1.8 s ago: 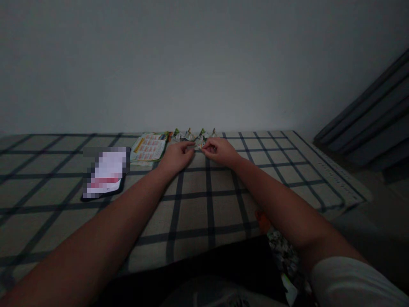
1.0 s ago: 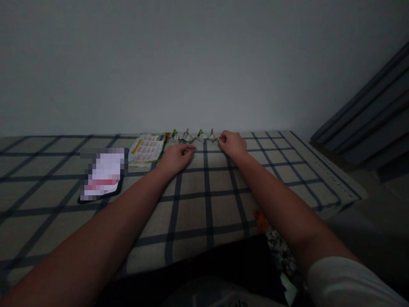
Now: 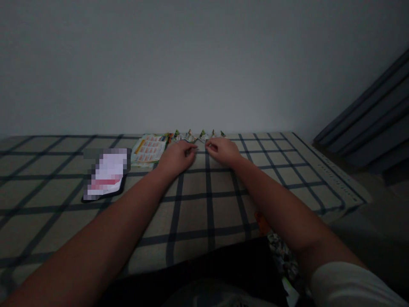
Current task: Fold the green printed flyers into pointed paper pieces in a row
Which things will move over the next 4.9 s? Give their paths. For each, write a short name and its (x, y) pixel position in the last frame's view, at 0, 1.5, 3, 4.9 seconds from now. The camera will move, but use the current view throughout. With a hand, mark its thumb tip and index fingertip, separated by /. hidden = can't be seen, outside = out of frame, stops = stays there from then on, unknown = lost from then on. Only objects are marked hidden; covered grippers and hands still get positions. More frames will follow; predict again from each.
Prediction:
green flyer with orange printed grid: (150, 149) (142, 148) (196, 148) hidden
left hand: (193, 151)/(196, 148) (168, 148)/(168, 141) (193, 146)/(194, 132) unknown
right hand: (208, 147)/(207, 148) (200, 158)/(198, 159) (203, 139)/(206, 146) (206, 138)/(208, 145)

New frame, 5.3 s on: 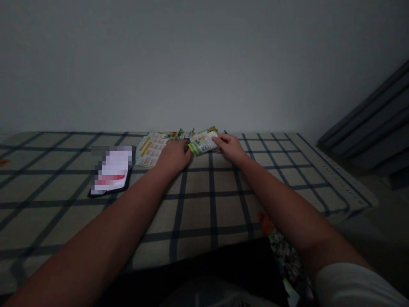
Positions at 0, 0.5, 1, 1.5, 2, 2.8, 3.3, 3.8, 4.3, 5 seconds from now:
green flyer with QR code: (204, 142) (203, 140) (203, 141) (204, 137) (203, 140) (207, 145) (206, 144) (207, 144) (209, 146) (208, 151)
green flyer with orange printed grid: (164, 145) (157, 146) stops
left hand: (192, 149)/(191, 147) (183, 147)/(188, 143) (179, 150)/(185, 150) (186, 133)/(189, 135) (202, 145)/(191, 127) (200, 142)/(198, 141) (195, 138)/(192, 138) (195, 138)/(192, 138) (196, 144)/(194, 142) (208, 149)/(203, 150)
right hand: (210, 137)/(212, 145) (210, 138)/(212, 144) (210, 138)/(212, 145) (213, 133)/(212, 139) (212, 135)/(215, 135) (213, 136)/(214, 138) (214, 136)/(214, 137) (214, 136)/(214, 137) (216, 135)/(215, 136) (211, 138)/(211, 141)

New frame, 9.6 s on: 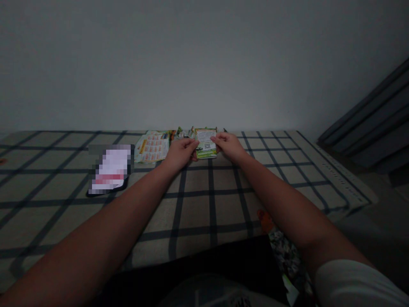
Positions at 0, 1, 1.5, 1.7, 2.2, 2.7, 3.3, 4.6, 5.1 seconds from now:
green flyer with QR code: (206, 143) (203, 137) (204, 137) (204, 137) (203, 136) (203, 135) (201, 135) (203, 143) (203, 145)

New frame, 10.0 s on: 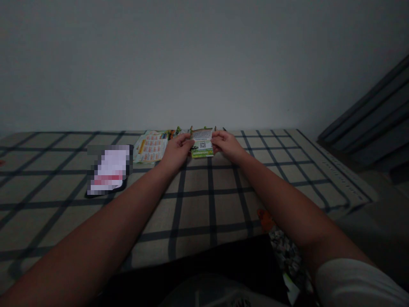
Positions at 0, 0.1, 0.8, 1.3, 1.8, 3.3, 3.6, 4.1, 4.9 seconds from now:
green flyer with QR code: (202, 143) (203, 143) (203, 141) (201, 140) (200, 137) (198, 133) (199, 133) (202, 136) (202, 139)

